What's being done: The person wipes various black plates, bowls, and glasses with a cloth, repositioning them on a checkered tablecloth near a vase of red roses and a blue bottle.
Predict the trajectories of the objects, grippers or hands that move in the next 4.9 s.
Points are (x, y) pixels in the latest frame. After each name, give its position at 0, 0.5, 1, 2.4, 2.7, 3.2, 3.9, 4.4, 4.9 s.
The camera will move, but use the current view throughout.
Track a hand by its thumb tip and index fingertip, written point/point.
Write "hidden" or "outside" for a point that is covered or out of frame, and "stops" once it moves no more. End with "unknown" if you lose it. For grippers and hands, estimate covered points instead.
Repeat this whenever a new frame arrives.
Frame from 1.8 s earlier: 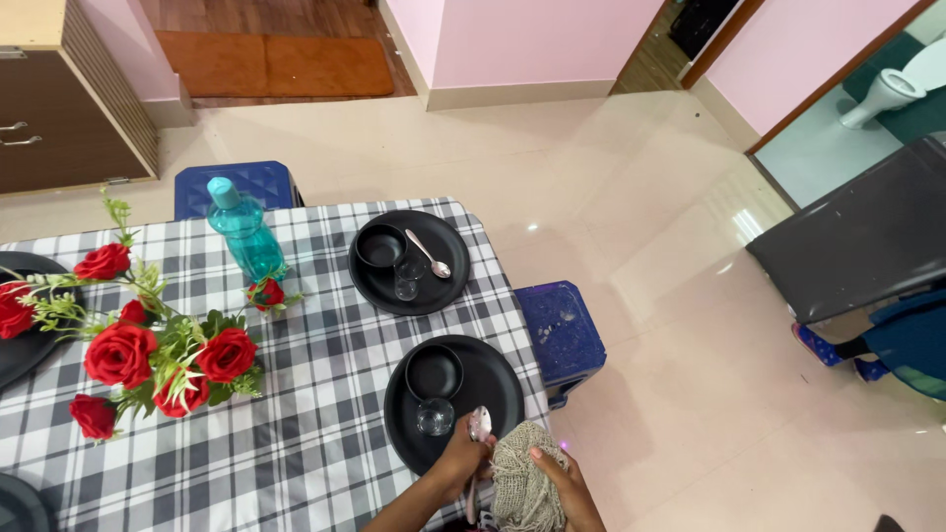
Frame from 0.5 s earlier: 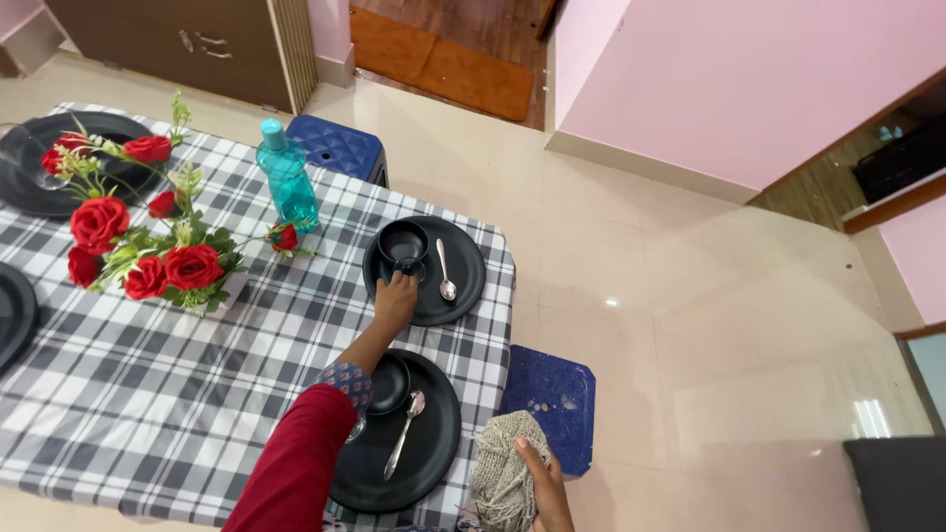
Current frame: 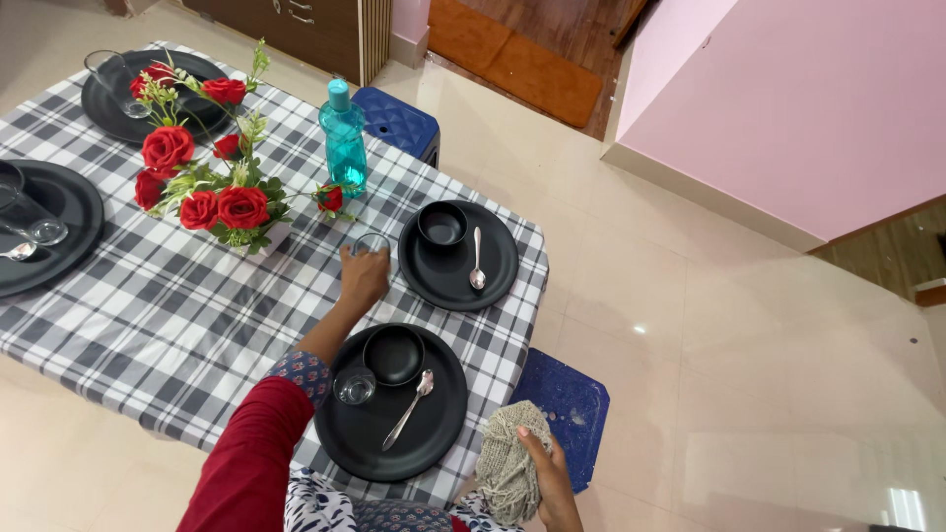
beige woven cloth: (510, 461) (496, 453) (464, 458) (433, 452) (435, 461) (440, 461) (429, 283) (431, 307) (432, 331)
black plate: (457, 256) (457, 256) (457, 256) (457, 256) (462, 256) (474, 249) (478, 297) (389, 242) (404, 255)
clear drinking glass: (371, 251) (357, 267) stops
small black bowl: (442, 225) (442, 225) (428, 235) (379, 220) stops
steel spoon: (477, 260) (477, 260) (477, 260) (390, 233) (373, 239) stops
left hand: (376, 266)/(381, 261) (416, 260)/(412, 234) (426, 249)/(427, 248) (407, 288)/(412, 265) (425, 286)/(416, 261) (451, 263)/(450, 271) (419, 282)/(441, 278) (344, 277)/(385, 256) (362, 327)/(383, 281)
right hand: (523, 428)/(521, 424) (511, 421)/(507, 418) (487, 435)/(486, 431) (455, 435)/(460, 437) (459, 443)/(463, 444) (465, 441)/(471, 443) (387, 301)/(431, 274) (403, 322)/(431, 290) (430, 326)/(467, 318)

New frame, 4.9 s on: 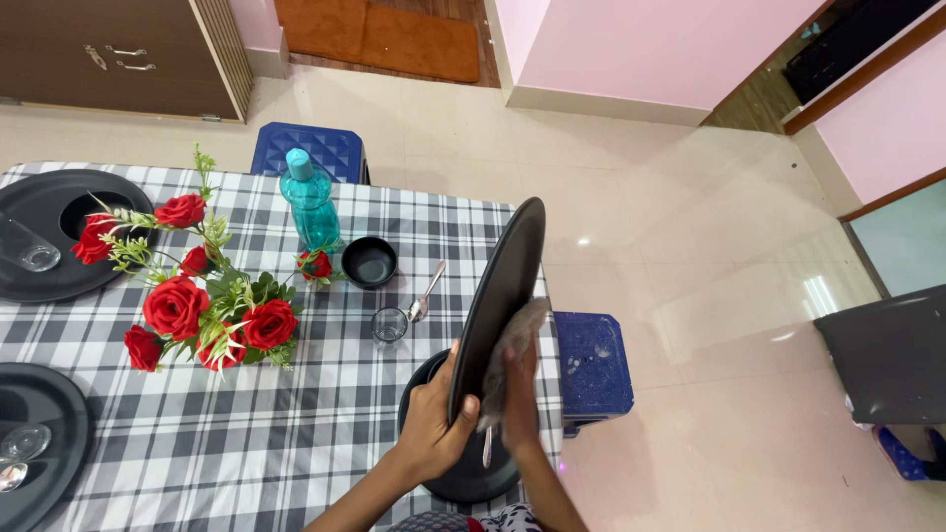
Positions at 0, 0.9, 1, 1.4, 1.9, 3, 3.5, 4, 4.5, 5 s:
beige woven cloth: (511, 355) (595, 404) (587, 404) (491, 390) (494, 384) (542, 421) (501, 356) (514, 340) (447, 338) (435, 377)
black plate: (497, 307) (474, 403) (452, 377) (497, 346) (500, 342) (511, 327) (493, 292) (483, 274) stops
clear drinking glass: (389, 325) (389, 325) (389, 325) (389, 325) (389, 325) (389, 325) (389, 325) (392, 321) (397, 365) (411, 385)
left hand: (477, 389)/(463, 334) (362, 351)/(396, 367) (348, 354)/(375, 378) (431, 405)/(440, 412) (451, 398)/(449, 404) (468, 410)/(496, 373) (400, 350)/(394, 315) (384, 346)/(390, 335) (423, 381)/(419, 376) (418, 419)/(414, 422)
right hand: (515, 353)/(530, 327) (593, 405)/(570, 391) (599, 399)/(597, 384) (488, 408)/(485, 370) (471, 431)/(499, 381) (573, 390)/(560, 364) (525, 325)/(521, 321) (534, 319)/(543, 326) (433, 367)/(439, 328) (458, 347)/(443, 326)

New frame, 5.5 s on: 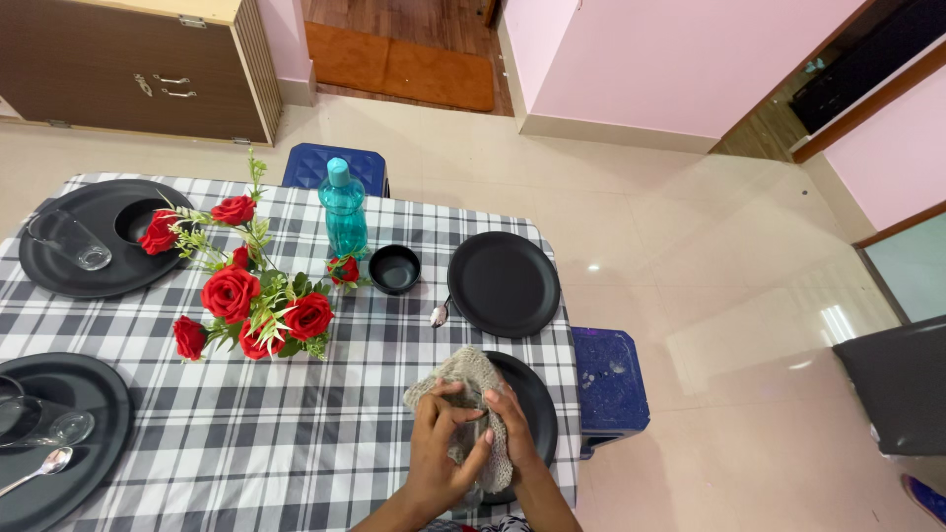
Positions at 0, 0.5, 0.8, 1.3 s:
beige woven cloth: (464, 411) (489, 440) (511, 442) (546, 468)
clear drinking glass: (464, 402) (476, 385) (481, 310) (507, 280)
left hand: (487, 433)/(477, 413) (482, 403)/(473, 397) (488, 334)/(483, 329) (501, 303)/(504, 296)
right hand: (494, 393)/(477, 362) (514, 395)/(486, 393) (546, 416)/(523, 404) (585, 445)/(563, 435)

